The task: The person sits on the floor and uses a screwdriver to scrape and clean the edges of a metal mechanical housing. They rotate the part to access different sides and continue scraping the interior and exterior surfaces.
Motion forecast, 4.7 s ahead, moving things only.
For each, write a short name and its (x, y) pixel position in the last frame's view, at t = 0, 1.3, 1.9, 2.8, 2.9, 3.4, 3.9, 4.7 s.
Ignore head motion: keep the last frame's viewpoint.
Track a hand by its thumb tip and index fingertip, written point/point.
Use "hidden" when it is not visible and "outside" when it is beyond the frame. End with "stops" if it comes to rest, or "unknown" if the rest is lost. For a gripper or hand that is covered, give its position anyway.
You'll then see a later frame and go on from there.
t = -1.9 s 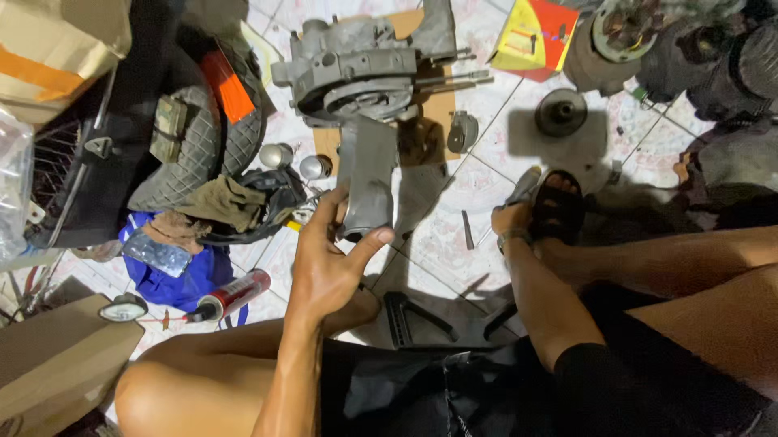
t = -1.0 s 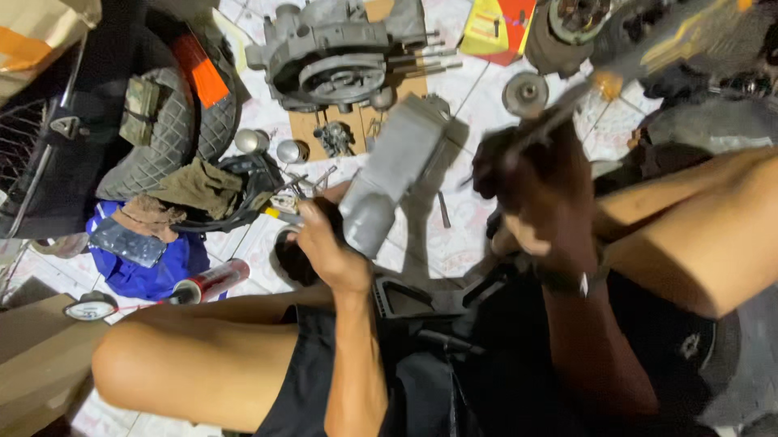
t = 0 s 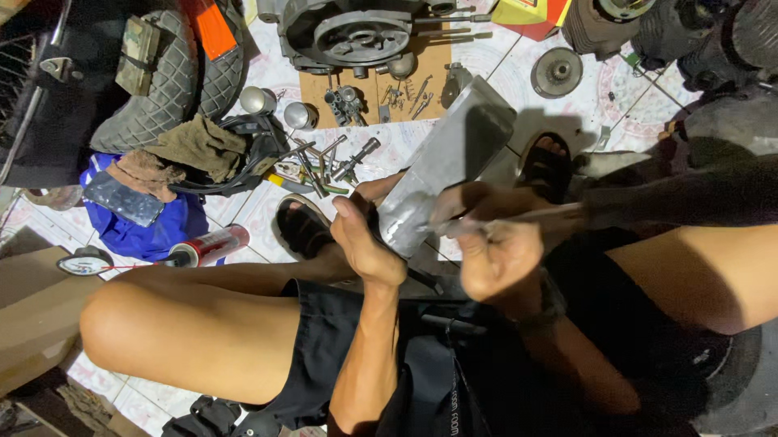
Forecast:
grey metal housing: (446, 164) (454, 155) (455, 158) (457, 162) (455, 160) (457, 159) (459, 156) (466, 161)
screwdriver with grey and orange handle: (602, 210) (617, 200) (597, 193) (610, 195) (621, 196) (624, 191) (624, 182) (599, 189)
left hand: (337, 206)/(411, 183) (340, 211)/(414, 183) (343, 204)/(415, 175) (339, 209)/(413, 185) (339, 211)/(411, 183) (343, 212)/(418, 186) (342, 206)/(417, 180) (352, 201)/(425, 179)
right hand: (465, 221)/(464, 221) (478, 207)/(493, 212) (467, 212)/(469, 213) (464, 213)/(475, 219) (482, 198)/(488, 208) (482, 198)/(493, 205) (477, 189)/(493, 197) (447, 212)/(470, 214)

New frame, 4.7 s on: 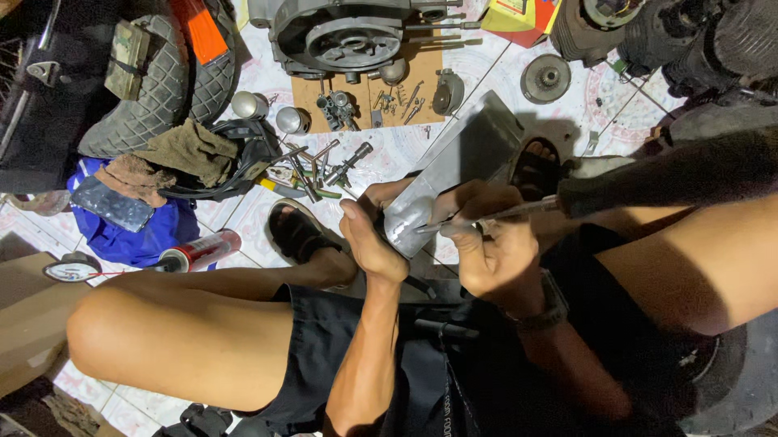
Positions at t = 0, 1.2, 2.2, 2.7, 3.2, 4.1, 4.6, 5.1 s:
grey metal housing: (455, 168) (465, 168) (644, 137) (593, 130) (580, 128) (578, 132) (573, 129) (579, 134)
screwdriver with grey and orange handle: (581, 197) (583, 183) outside outside (757, 156) (755, 148) (741, 151) (765, 157)
left hand: (342, 208)/(415, 185) (358, 204)/(433, 188) (473, 149)/(567, 152) (435, 143)/(529, 148) (428, 143)/(523, 146) (434, 143)/(523, 146) (432, 145)/(524, 145) (431, 155)/(524, 156)
right hand: (434, 219)/(457, 220) (466, 206)/(485, 215) (598, 197)/(618, 210) (548, 187)/(567, 185) (535, 163)/(548, 190) (522, 180)/(543, 181) (533, 162)/(529, 174) (532, 189)/(550, 187)

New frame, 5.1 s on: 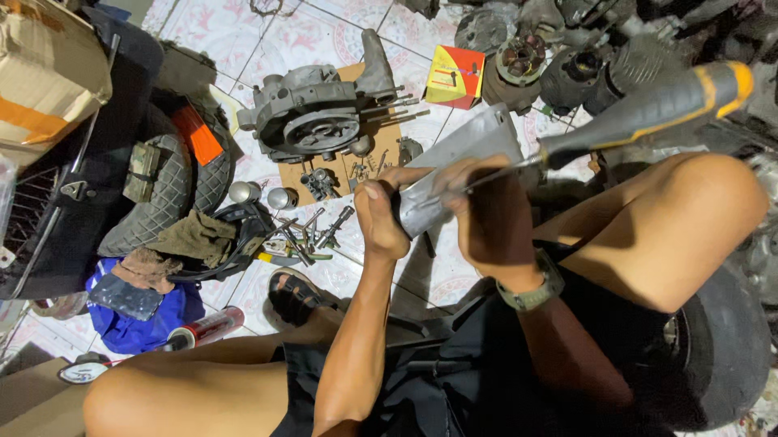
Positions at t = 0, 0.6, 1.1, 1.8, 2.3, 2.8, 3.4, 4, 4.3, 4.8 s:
screwdriver with grey and orange handle: (564, 148) (562, 147) (563, 143) (596, 163) (600, 165) (594, 158) (572, 162) (578, 163) (566, 152) (569, 158)
right hand: (431, 198)/(449, 196) (430, 199)/(449, 200) (439, 191)/(458, 188) (448, 196)/(467, 200) (438, 204)/(454, 210) (462, 186)/(451, 202) (431, 203)/(445, 210) (432, 198)/(446, 209) (435, 193)/(441, 187) (435, 198)/(446, 206)

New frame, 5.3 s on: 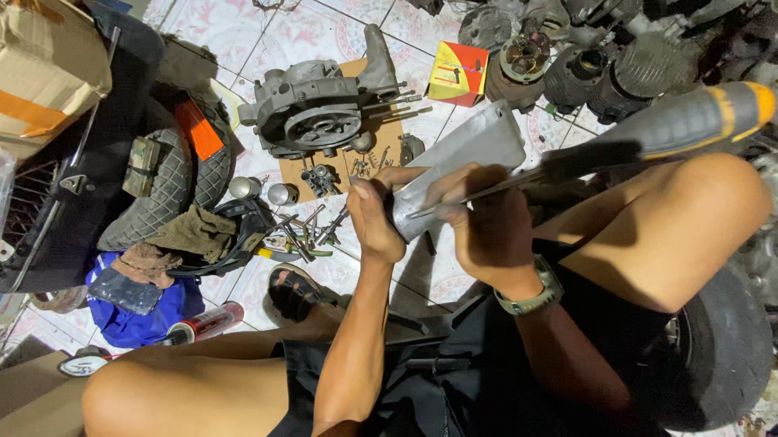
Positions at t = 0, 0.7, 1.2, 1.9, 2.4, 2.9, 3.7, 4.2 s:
screwdriver with grey and orange handle: (569, 161) (669, 139) (703, 146) (608, 188) (579, 177) (561, 180) (556, 182) (559, 190)
left hand: (353, 190)/(431, 181) (380, 243)/(429, 198) (401, 257)/(456, 203) (352, 187)/(434, 181) (353, 181)/(428, 175) (351, 175)/(427, 173) (350, 175)/(427, 173) (344, 174)/(418, 174)
right hand: (423, 205)/(442, 208) (547, 178)/(584, 149) (604, 166)/(641, 140) (479, 215)/(480, 219) (446, 199)/(464, 209) (442, 203)/(463, 217) (448, 199)/(457, 210) (447, 207)/(451, 191)

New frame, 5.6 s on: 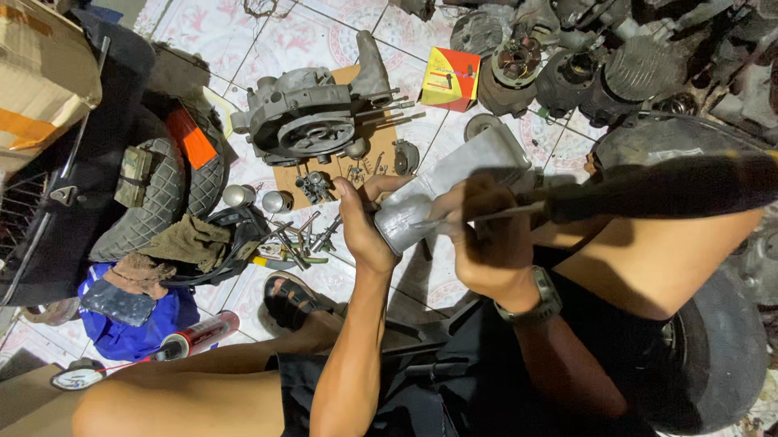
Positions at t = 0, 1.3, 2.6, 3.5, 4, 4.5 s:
grey metal housing: (453, 187) (450, 186) (461, 133) (479, 174) (473, 176) (452, 179)
screwdriver with grey and orange handle: (577, 203) (567, 186) (690, 190) (574, 190) (567, 185) (598, 175)
left hand: (335, 186)/(402, 183) (347, 191)/(427, 184) (381, 251)/(436, 188) (376, 204)/(451, 196) (377, 202)/(449, 197) (332, 168)/(409, 171)
right hand: (465, 218)/(470, 223) (434, 218)/(459, 220) (632, 199)/(663, 192) (449, 220)/(456, 218) (449, 217)/(446, 218) (466, 199)/(484, 202)

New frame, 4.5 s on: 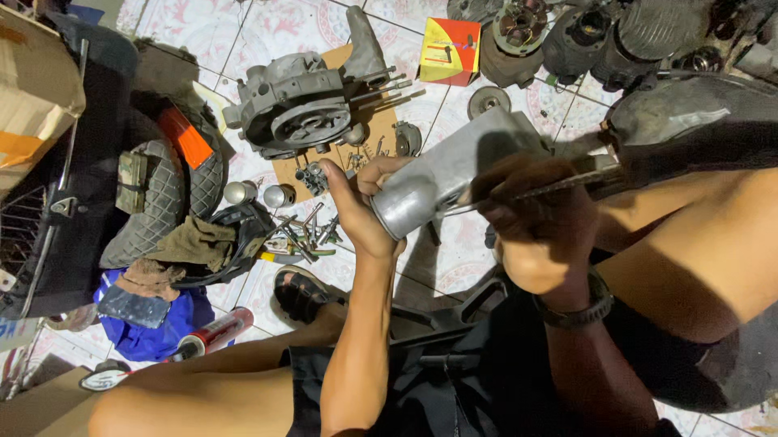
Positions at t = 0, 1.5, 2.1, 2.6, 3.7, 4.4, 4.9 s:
grey metal housing: (455, 172) (453, 183) (452, 184) (447, 182) (452, 185) (436, 179) (452, 181)
screwdriver with grey and orange handle: (620, 168) (545, 152) (518, 149) (536, 147) (526, 160) (686, 126) (689, 134)
left hand: (326, 170)/(408, 166) (397, 157)/(430, 169) (388, 156)/(436, 168) (384, 154)/(435, 168) (376, 163)/(430, 178) (341, 154)/(402, 160) (370, 173)/(415, 172)
right hand: (471, 199)/(490, 202) (415, 207)/(425, 199) (420, 217)/(426, 220) (421, 209)/(426, 205) (422, 224)/(427, 231) (527, 145)/(552, 136) (535, 144)/(554, 145)

